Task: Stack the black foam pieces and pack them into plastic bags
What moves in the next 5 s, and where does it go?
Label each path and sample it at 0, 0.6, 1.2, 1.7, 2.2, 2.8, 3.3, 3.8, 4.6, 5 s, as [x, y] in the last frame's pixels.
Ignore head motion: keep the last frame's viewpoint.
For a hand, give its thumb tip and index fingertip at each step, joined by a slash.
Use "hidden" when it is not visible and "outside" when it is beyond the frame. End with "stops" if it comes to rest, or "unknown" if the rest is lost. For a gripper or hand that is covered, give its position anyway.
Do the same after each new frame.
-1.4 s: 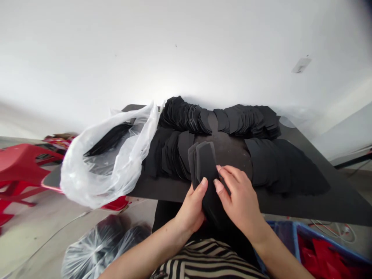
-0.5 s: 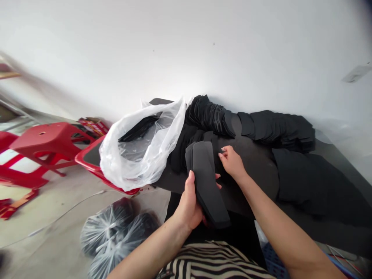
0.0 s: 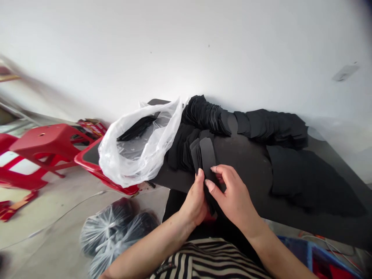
stack of black foam pieces: [205, 169] [219, 172] [231, 180] [227, 172] [192, 169] [191, 171] [203, 163] [223, 166] [228, 176] [220, 174]
curved black foam piece: hidden [227, 173] [275, 175] [276, 170] [276, 170] [276, 170] [276, 170] [276, 170] hidden hidden
curved black foam piece: hidden hidden hidden hidden [203, 166] [215, 153] hidden hidden hidden hidden
curved black foam piece: hidden hidden hidden hidden hidden hidden hidden [231, 168] [277, 169] [278, 170]
left hand: [201, 169]/[214, 169] [218, 175]/[227, 172] [222, 166]/[242, 176] [221, 167]/[234, 170] [188, 170]/[199, 168] [181, 164]/[204, 167] [205, 170]/[205, 162] [228, 171]/[229, 168] [228, 169]/[240, 172] [222, 173]/[228, 173]
right hand: [212, 181]/[213, 171] [240, 183]/[236, 170] [288, 170]/[287, 161] [250, 174]/[247, 164] [214, 165]/[212, 165] [216, 152]/[216, 147] [214, 177]/[214, 164] [242, 177]/[235, 167] [288, 168]/[288, 163] [236, 173]/[234, 164]

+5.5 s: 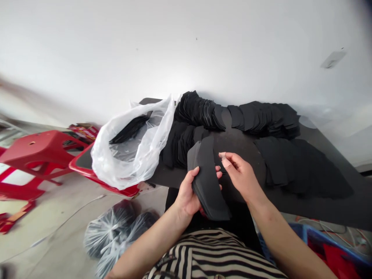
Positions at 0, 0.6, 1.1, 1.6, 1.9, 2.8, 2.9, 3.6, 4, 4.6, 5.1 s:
stack of black foam pieces: [205, 180] [200, 175] [194, 169] [213, 171] [221, 170] [218, 171] [219, 170] [208, 172] [197, 178] [192, 162] [207, 166]
curved black foam piece: [212, 172] [221, 148] [207, 145] hidden hidden hidden hidden hidden hidden hidden hidden
curved black foam piece: hidden hidden hidden [230, 174] [233, 172] [266, 163] [269, 163] [274, 158] hidden hidden hidden
curved black foam piece: hidden hidden hidden hidden hidden hidden hidden [219, 175] [223, 152] [219, 153] hidden
left hand: [200, 168]/[215, 169] [195, 165]/[210, 169] [195, 167]/[204, 167] [217, 172]/[215, 169] [227, 168]/[223, 165] [215, 163]/[227, 162] [215, 163]/[227, 163] [206, 171]/[212, 172] [189, 166]/[206, 169] [194, 163]/[200, 162] [215, 168]/[213, 165]
right hand: [224, 160]/[221, 155] [224, 148]/[225, 143] [208, 167]/[208, 155] [233, 168]/[232, 168] [229, 175]/[230, 173] [272, 157]/[272, 157] [274, 156]/[275, 155] [223, 169]/[222, 167] [224, 144]/[224, 143] [198, 178]/[200, 165] [223, 170]/[220, 171]

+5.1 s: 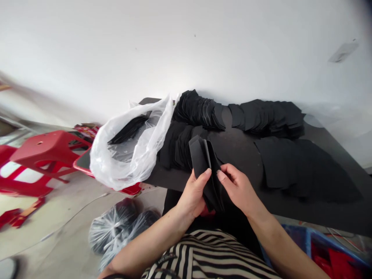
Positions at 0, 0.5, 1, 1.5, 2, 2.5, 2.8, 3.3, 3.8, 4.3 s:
stack of black foam pieces: [202, 169] [212, 172] [213, 175] [197, 179] [185, 179] [186, 177] [195, 168] [213, 177] [220, 176] [215, 175]
curved black foam piece: [215, 174] [263, 164] [268, 163] [268, 163] [268, 163] [268, 163] [268, 163] [268, 163] hidden hidden
curved black foam piece: hidden hidden hidden [208, 165] [216, 155] hidden hidden hidden hidden hidden
curved black foam piece: hidden hidden hidden hidden hidden hidden hidden [221, 177] [264, 169] [267, 163]
left hand: [209, 171]/[209, 168] [214, 166]/[224, 167] [209, 170]/[221, 166] [194, 172]/[202, 171] [175, 168]/[192, 168] [174, 167]/[195, 166] [195, 168]/[203, 167] [210, 167]/[216, 165] [215, 167]/[228, 168] [210, 168]/[221, 169]
right hand: [218, 173]/[215, 174] [266, 157]/[266, 155] [242, 165]/[239, 156] [215, 159]/[215, 156] [219, 156]/[218, 152] [197, 170]/[198, 161] [200, 180]/[200, 168] [226, 175]/[223, 161] [272, 157]/[272, 150] [237, 166]/[232, 161]

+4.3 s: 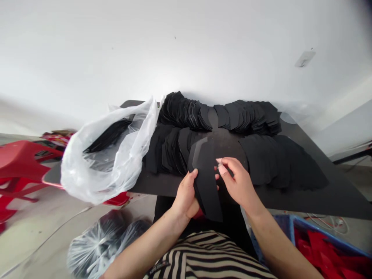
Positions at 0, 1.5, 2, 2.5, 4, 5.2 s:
stack of black foam pieces: [203, 177] [175, 177] [181, 177] [199, 176] [188, 174] [187, 180]
curved black foam piece: [210, 177] [198, 157] hidden hidden hidden hidden
curved black foam piece: hidden hidden [202, 170] [249, 159] stops
left hand: [198, 170]/[210, 169] [165, 171]/[186, 169] [185, 174]/[187, 165] [188, 162]/[210, 168] [180, 170]/[190, 167] [175, 169]/[190, 170]
right hand: [224, 165]/[219, 161] [198, 149]/[200, 144] [208, 161]/[209, 159] [256, 152]/[258, 148] [193, 179]/[191, 165] [207, 147]/[210, 142]

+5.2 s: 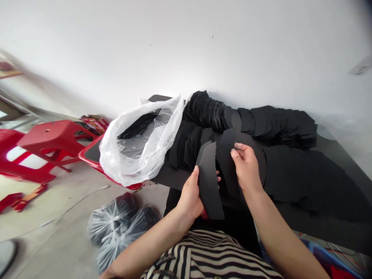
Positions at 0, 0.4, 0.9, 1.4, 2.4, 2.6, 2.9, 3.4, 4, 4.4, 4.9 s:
stack of black foam pieces: [209, 180] [203, 175] [212, 175] [231, 184] [205, 182] [207, 182] [211, 181] [226, 170] [241, 184] [234, 173] [215, 176]
curved black foam piece: [227, 161] [217, 153] hidden hidden hidden hidden hidden hidden hidden hidden hidden
curved black foam piece: hidden hidden [234, 183] [263, 177] [264, 174] [264, 174] [264, 174] [264, 174] hidden hidden hidden
curved black foam piece: hidden hidden hidden hidden hidden hidden hidden hidden [271, 179] [277, 167] hidden
curved black foam piece: hidden hidden hidden hidden hidden hidden hidden hidden hidden [239, 178] [229, 166]
left hand: [199, 167]/[212, 171] [198, 167]/[199, 164] [204, 165]/[220, 170] [223, 166]/[230, 169] [196, 168]/[206, 169] [200, 169]/[207, 170] [203, 169]/[211, 169] [223, 175]/[223, 178] [231, 174]/[227, 174] [230, 173]/[227, 174] [209, 170]/[208, 171]
right hand: [232, 151]/[235, 146] [220, 161]/[221, 154] [242, 170]/[242, 166] [264, 169]/[262, 161] [221, 161]/[221, 157] [215, 167]/[217, 168] [226, 169]/[229, 167] [224, 183]/[231, 168] [277, 168]/[275, 164] [246, 177]/[245, 164] [237, 164]/[237, 160]

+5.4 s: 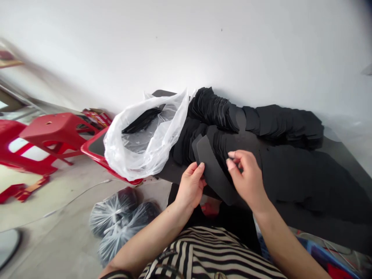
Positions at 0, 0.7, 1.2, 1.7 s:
stack of black foam pieces: [212, 169] [239, 168] [236, 160] [234, 157]
curved black foam piece: hidden [270, 174] [268, 177] [267, 165]
left hand: [206, 165]/[205, 166] [235, 164]/[231, 162] [236, 149]/[231, 138] [226, 156]/[230, 147]
right hand: [229, 163]/[229, 155] [280, 166]/[279, 164] [280, 171]/[281, 169] [245, 172]/[246, 161]

